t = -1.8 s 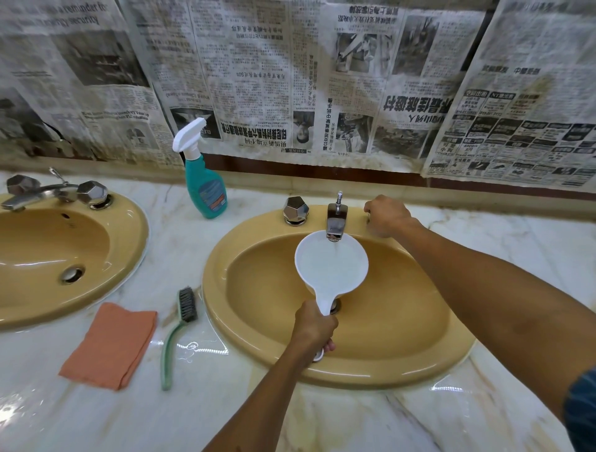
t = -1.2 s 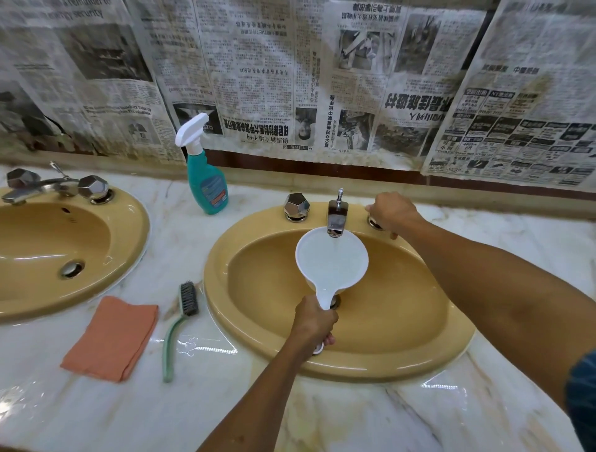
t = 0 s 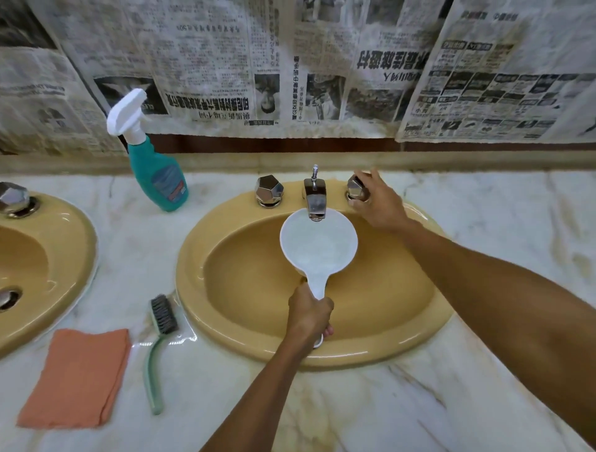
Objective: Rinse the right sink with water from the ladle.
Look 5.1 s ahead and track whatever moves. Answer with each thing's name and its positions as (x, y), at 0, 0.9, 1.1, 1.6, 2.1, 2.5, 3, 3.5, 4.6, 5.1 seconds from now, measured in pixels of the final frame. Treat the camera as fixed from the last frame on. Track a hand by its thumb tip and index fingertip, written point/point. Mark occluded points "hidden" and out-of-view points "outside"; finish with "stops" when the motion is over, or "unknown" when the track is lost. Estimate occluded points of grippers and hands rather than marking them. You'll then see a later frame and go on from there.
white plastic ladle: (319, 247) (357, 244) (374, 243) (382, 209) (373, 193) (404, 195) (439, 161) (492, 187) (457, 333) (302, 310)
left hand: (322, 306)/(324, 298) (363, 282)/(361, 302) (327, 246)/(331, 264) (324, 187)/(330, 196) (316, 189)/(330, 191) (339, 224)/(349, 222) (371, 186)/(364, 174) (429, 217)/(409, 200) (365, 386)/(366, 377) (282, 336)/(269, 337)
right hand: (352, 202)/(357, 173) (364, 275)/(358, 269) (381, 274)/(376, 269) (406, 229)/(398, 229) (396, 209)/(388, 212) (433, 210)/(427, 216) (468, 170)/(465, 176) (524, 194)/(520, 196) (510, 344)/(496, 335) (340, 304)/(318, 290)

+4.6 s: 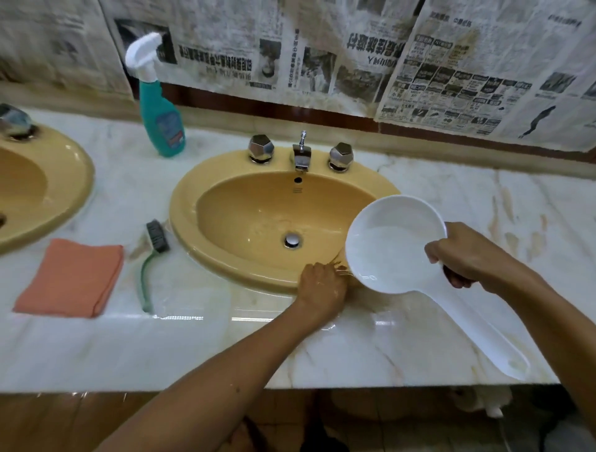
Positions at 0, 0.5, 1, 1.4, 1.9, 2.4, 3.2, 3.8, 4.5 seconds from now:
white plastic ladle: (402, 253) (283, 220) (238, 147) (289, 94) (359, 87) (377, 159) (297, 198) stops
left hand: (327, 311)/(329, 303) (261, 260)/(249, 267) (220, 216)/(210, 176) (275, 142)/(269, 138) (340, 142)/(329, 133) (342, 200)/(351, 192) (312, 231)/(308, 239) (308, 237)/(300, 233) (307, 239)/(298, 234)
right hand: (438, 257)/(430, 255) (314, 214)/(297, 204) (261, 136)/(260, 124) (313, 87)/(317, 58) (389, 94)/(387, 42) (396, 172)/(408, 153) (318, 197)/(310, 211) (328, 145)/(341, 158) (326, 151)/(337, 150)

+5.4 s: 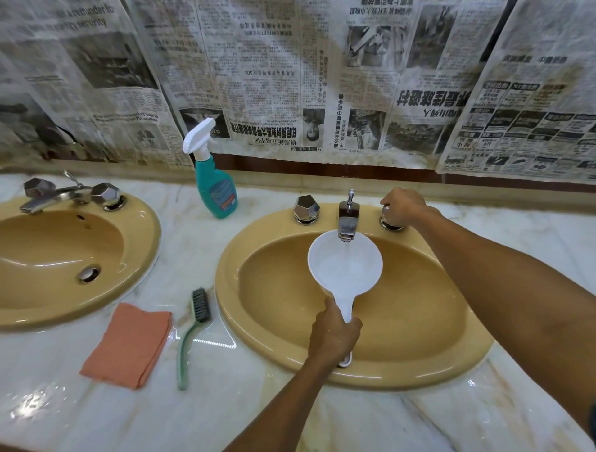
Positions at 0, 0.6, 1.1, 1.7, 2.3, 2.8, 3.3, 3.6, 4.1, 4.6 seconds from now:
white plastic ladle: (345, 268) (344, 268) (344, 268) (344, 268) (345, 268) (344, 267) (343, 268) (342, 267) (336, 267) (274, 250)
left hand: (354, 320)/(343, 311) (351, 318)/(341, 308) (353, 318)/(341, 307) (353, 318)/(341, 307) (354, 318)/(341, 305) (353, 317)/(340, 304) (360, 317)/(352, 307) (356, 305)/(351, 307) (335, 293)/(339, 306) (275, 279)/(279, 292)
right hand: (387, 210)/(384, 200) (389, 210)/(381, 202) (389, 213)/(380, 201) (389, 215)/(380, 201) (389, 217)/(380, 205) (389, 218)/(382, 205) (378, 203)/(398, 221) (392, 228)/(386, 200) (393, 223)/(389, 199) (345, 201)/(339, 186)

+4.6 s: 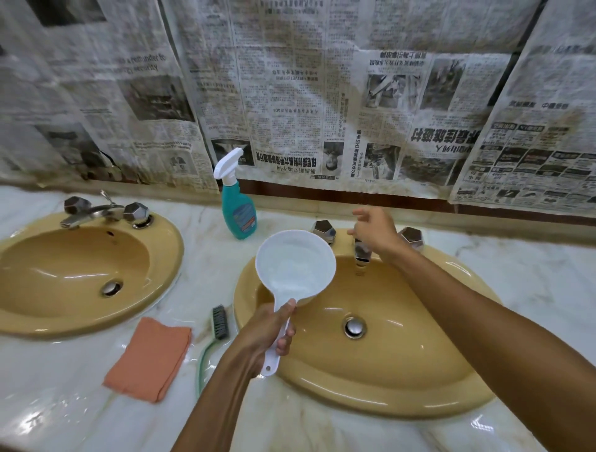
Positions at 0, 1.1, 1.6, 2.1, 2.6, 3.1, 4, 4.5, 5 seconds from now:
white plastic ladle: (294, 270) (359, 188) (428, 207) (479, 266) (545, 302) (565, 283) (534, 375) (409, 371) (287, 299)
left hand: (294, 298)/(297, 312) (350, 221)/(353, 227) (410, 242)/(411, 247) (455, 305)/(457, 309) (510, 317)/(507, 338) (503, 304)/(474, 264) (494, 393)/(473, 378) (374, 383)/(343, 390) (289, 323)/(297, 297)
right hand: (361, 226)/(355, 212) (368, 217)/(362, 210) (442, 244)/(434, 231) (526, 295)/(500, 290) (587, 340)/(579, 322) outside outside/(594, 371) (459, 366)/(456, 359) (313, 282)/(316, 270)

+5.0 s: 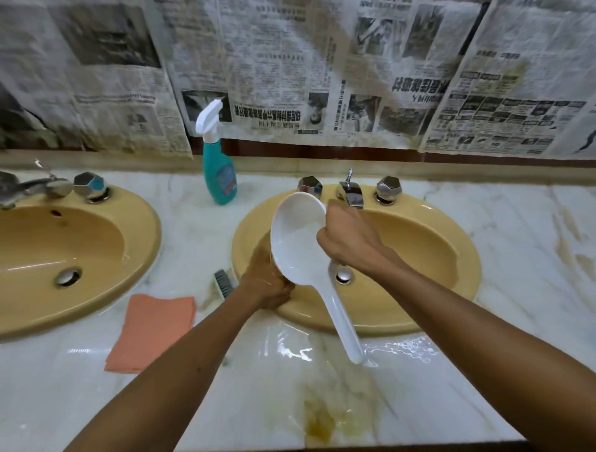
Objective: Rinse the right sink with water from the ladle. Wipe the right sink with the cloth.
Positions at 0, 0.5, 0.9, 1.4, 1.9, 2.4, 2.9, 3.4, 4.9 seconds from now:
white plastic ladle: (303, 246) (312, 176) (379, 136) (474, 172) (408, 172) (184, 240) (173, 242) stops
orange cloth: (149, 331) (149, 331) (149, 331) (149, 331) (149, 331) (149, 331) (174, 341) (166, 362) (342, 368)
left hand: (296, 274)/(297, 250) (304, 205)/(297, 183) (364, 171)/(359, 162) (451, 232)/(445, 219) (368, 190)/(381, 202) (138, 239)/(153, 249) (150, 317)/(157, 303) (143, 398)/(154, 331) (344, 398)/(356, 364)
right hand: (329, 226)/(327, 216) (333, 157)/(336, 147) (401, 115)/(410, 88) (499, 157)/(491, 130) (436, 182)/(430, 166) (203, 250)/(204, 237) (171, 328)/(171, 314) (150, 400)/(166, 348) (372, 387)/(355, 384)

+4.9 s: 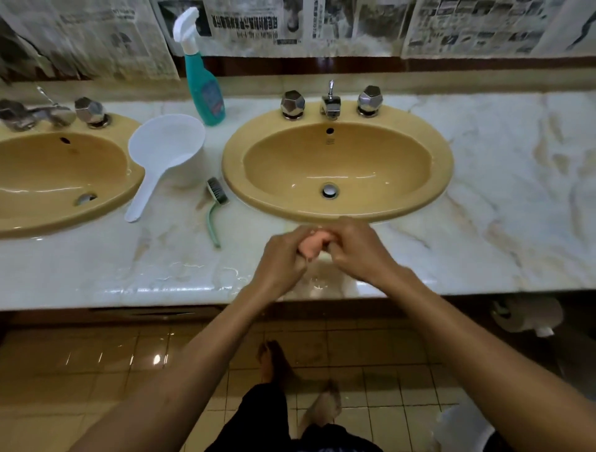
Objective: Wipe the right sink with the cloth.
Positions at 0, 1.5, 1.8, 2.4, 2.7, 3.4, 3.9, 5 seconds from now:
orange cloth: (315, 243) (307, 206) (401, 189) (278, 169) (358, 181) (322, 191) (271, 172) (299, 206)
left hand: (309, 251)/(321, 230) (272, 184)/(278, 192) (277, 187)/(283, 190) (267, 175)/(249, 155) (268, 172)/(249, 155) (242, 161)/(240, 151) (237, 155)/(230, 147) (240, 172)/(223, 162)
right hand: (331, 242)/(320, 244) (313, 198)/(310, 208) (399, 192)/(393, 199) (295, 173)/(275, 162) (360, 183)/(351, 177) (294, 188)/(318, 211) (259, 157)/(262, 184) (298, 202)/(301, 194)

